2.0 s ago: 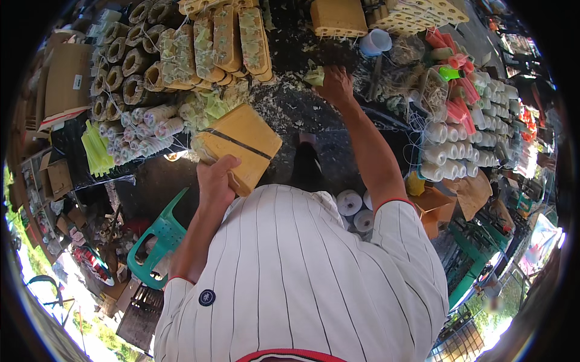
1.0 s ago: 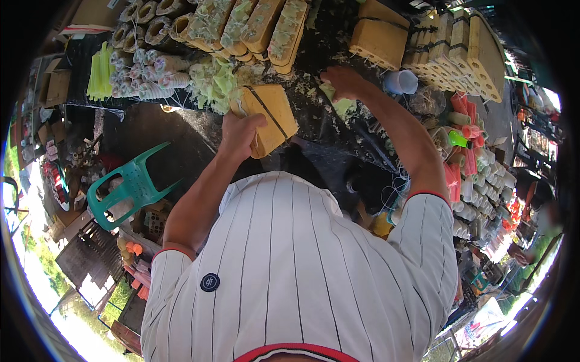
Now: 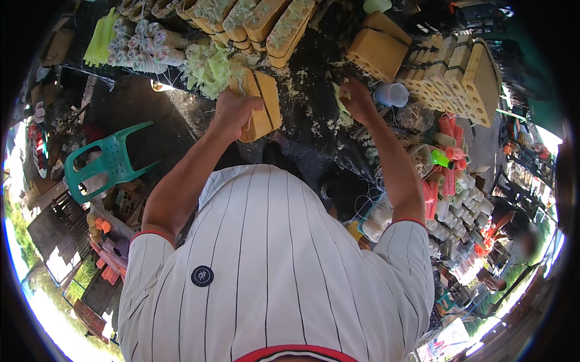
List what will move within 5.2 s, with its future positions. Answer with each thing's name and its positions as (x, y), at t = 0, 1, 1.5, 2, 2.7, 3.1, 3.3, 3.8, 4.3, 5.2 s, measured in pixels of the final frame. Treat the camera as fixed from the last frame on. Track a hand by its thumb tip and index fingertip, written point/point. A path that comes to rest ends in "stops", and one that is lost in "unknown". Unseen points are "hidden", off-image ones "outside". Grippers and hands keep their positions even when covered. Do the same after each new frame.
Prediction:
yellow candle mold half: (256, 107) (186, 121) (169, 116) (153, 112) (254, 108) (268, 105) (274, 102) (275, 88) (285, 106) (291, 102)
yellow candle mold half: hidden hidden hidden hidden hidden (277, 104) (283, 101) (284, 86) (293, 104) (300, 102)
pale green wax scrap: (343, 105) (242, 86) (242, 86) (227, 65) (231, 77) stops
black rubber band: (264, 100) (187, 114) (172, 107) (156, 105) (268, 104) (287, 133) (302, 121) (340, 90) (376, 65) hidden
left hand: (262, 105)/(257, 92) (176, 128)/(175, 110) (162, 125)/(165, 104) (144, 120)/(151, 100) (258, 111)/(259, 97) (283, 106)/(279, 89) (292, 102)/(282, 84) (304, 90)/(280, 75) (294, 112)/(283, 67) (295, 101)/(292, 69)
right hand: (343, 99)/(344, 94) (330, 100)/(334, 85) (290, 93)/(298, 82) (234, 72)/(260, 61) (283, 131)/(288, 130) (287, 138)/(292, 137) (292, 137)/(295, 138) (284, 134)/(284, 142) (367, 79)/(358, 84) (290, 111)/(302, 81)

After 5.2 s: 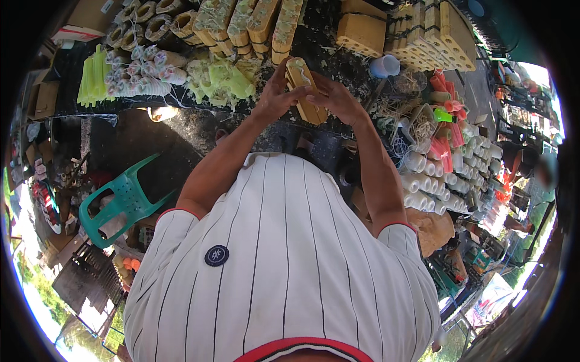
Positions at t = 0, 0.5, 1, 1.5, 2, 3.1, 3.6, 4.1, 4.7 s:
yellow candle mold half: (303, 92) (299, 91) (301, 92) (324, 99) (314, 92) (332, 114) (281, 109) (292, 127) (291, 128)
yellow candle mold half: (311, 90) (307, 89) (310, 89) (334, 98) (326, 90) (338, 104) hidden hidden hidden
flat metal scraper: hidden hidden hidden hidden hidden hidden hidden (373, 91) (299, 101)
left hand: (308, 88)/(294, 63) (309, 96)/(297, 65) (311, 92)/(294, 58) (323, 84)/(304, 74) (324, 126)/(307, 68) (316, 120)/(320, 95) (284, 105)/(272, 87) (292, 99)/(285, 104) (280, 86)/(285, 99)
right hand: (306, 99)/(305, 73) (307, 120)/(307, 75) (301, 128)/(313, 89) (325, 90)/(339, 84) (310, 70)/(315, 74) (359, 119)/(346, 95) (340, 82)/(359, 66) (372, 94)/(381, 89) (308, 111)/(302, 92)

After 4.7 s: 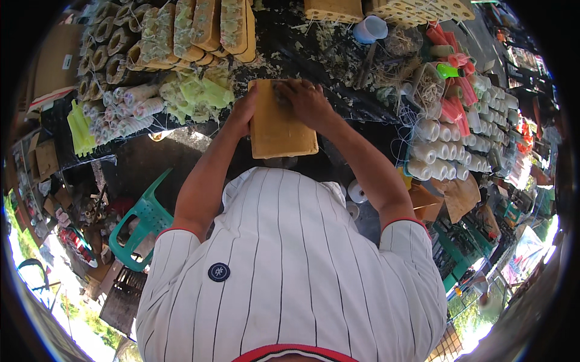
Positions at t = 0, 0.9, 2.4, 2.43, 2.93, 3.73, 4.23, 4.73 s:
yellow candle mold half: (283, 122) (276, 118) (274, 90) (275, 89) (273, 90) (256, 99) (275, 93) (267, 94)
yellow candle mold half: hidden hidden (286, 91) (288, 89) hidden hidden (270, 83) (265, 86)
flat metal scraper: (283, 92) (315, 109) (319, 68) (327, 69) (326, 94) (293, 72) (321, 77) (334, 103)
left hand: (258, 83)/(269, 93) (258, 107)/(268, 106) (276, 106)/(269, 66) (276, 106)/(268, 66) (260, 98)/(252, 75) (253, 118)/(236, 101) (259, 108)/(247, 89) (239, 115)/(241, 85)
right hand: (295, 100)/(283, 82) (320, 126)/(315, 90) (324, 86)/(319, 58) (328, 83)/(324, 55) (325, 98)/(326, 96) (293, 98)/(299, 85) (319, 80)/(319, 74) (332, 107)/(333, 100)

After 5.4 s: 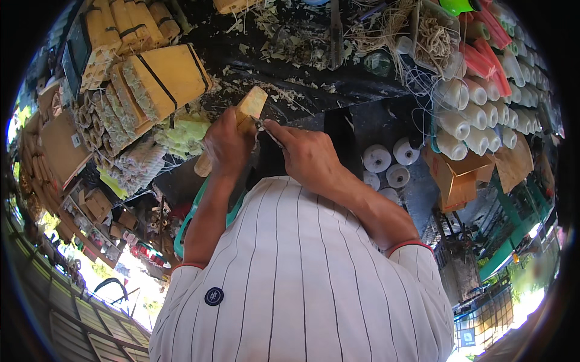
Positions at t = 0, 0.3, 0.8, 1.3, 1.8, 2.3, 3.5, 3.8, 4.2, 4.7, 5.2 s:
flat metal scraper: (266, 132) (273, 127) (267, 119) (278, 124) (278, 139) (278, 136) (269, 125) (266, 123) (257, 111) (257, 107) (271, 119)
right hand: (287, 145)/(270, 121) (291, 147)/(273, 121) (285, 136)/(271, 114) (293, 144)/(281, 122) (301, 157)/(282, 134) (293, 151)/(282, 128) (287, 141)/(273, 119) (286, 137)/(273, 119) (276, 130)/(264, 109) (274, 127)/(266, 108) (287, 131)/(276, 113)

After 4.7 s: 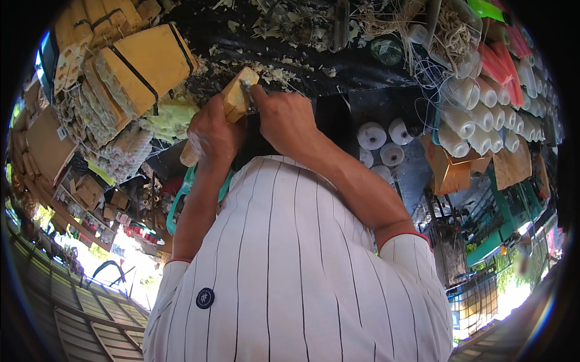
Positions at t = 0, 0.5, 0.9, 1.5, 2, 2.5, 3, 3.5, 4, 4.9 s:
yellow candle mold half: (229, 99) (230, 102) (230, 103) (231, 101) (230, 101) (226, 99) (230, 121) (227, 117) (224, 111) (227, 103)
yellow candle mold half: (242, 95) (244, 98) (244, 99) (244, 96) (244, 95) (234, 101) (228, 110) (228, 106) (223, 102) (228, 94)
flat metal scraper: (248, 93) (263, 107) (260, 101) (263, 88) (255, 92) (293, 44) (282, 57) (291, 43) (312, 53) (282, 162)
left hand: (239, 111)/(225, 100) (242, 111)/(227, 100) (242, 111)/(225, 98) (241, 112)/(227, 99) (242, 112)/(228, 97) (228, 125)/(210, 103) (222, 128)/(200, 101) (205, 107)/(193, 83) (201, 105)/(190, 84) (212, 98)/(197, 81)
right hand: (267, 114)/(259, 93) (281, 119)/(269, 100) (279, 122)/(260, 95) (274, 99)/(265, 83) (268, 98)/(267, 92) (297, 38)/(313, 12) (251, 132)/(252, 95) (303, 73)/(321, 42) (316, 65)/(324, 47) (290, 150)/(289, 140)

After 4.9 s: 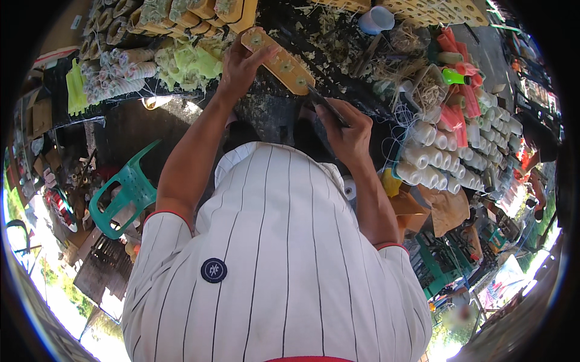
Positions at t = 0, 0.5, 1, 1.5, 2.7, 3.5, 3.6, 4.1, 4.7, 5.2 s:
yellow candle mold half: (275, 64) (276, 63) (272, 68) (271, 70) (236, 94) (246, 84) (244, 82) (233, 81) (239, 72) (243, 66)
yellow candle mold half: (282, 58) (282, 57) (279, 61) (283, 61) (342, 40) (324, 44) (319, 44) (306, 42) stops
flat metal scraper: (326, 104) (329, 99) (329, 107) (335, 50) hidden hidden hidden hidden hidden hidden
pale yellow-green candle: hidden hidden hidden hidden (240, 99) (247, 91) (244, 91) (236, 88) (260, 72) (266, 61)
pale yellow-green candle: hidden hidden hidden hidden (249, 109) (250, 104) (247, 103) (240, 98) (266, 83) (270, 68)
pale yellow-green candle: hidden hidden hidden hidden (334, 17) (300, 41) (297, 44) (281, 38) stops
pale yellow-green candle: hidden hidden hidden hidden (341, 33) (319, 43) (314, 45) (301, 40) stops
left hand: (271, 52)/(266, 36) (271, 50)/(265, 33) (269, 52)/(264, 33) (277, 57)/(257, 32) (212, 102)/(214, 87) (226, 82)/(220, 74) (222, 81)/(217, 74) (209, 83)/(205, 77) (262, 94)/(256, 60) (259, 74)/(253, 59)
right hand: (322, 108)/(325, 101) (324, 102)/(325, 101) (328, 102)/(331, 100) (323, 41)/(341, 26) (371, 35)/(367, 27) (332, 26)/(317, 14) (326, 27)/(310, 14) (279, 63)/(279, 62) (283, 62)/(280, 67) (324, 59)/(322, 64)

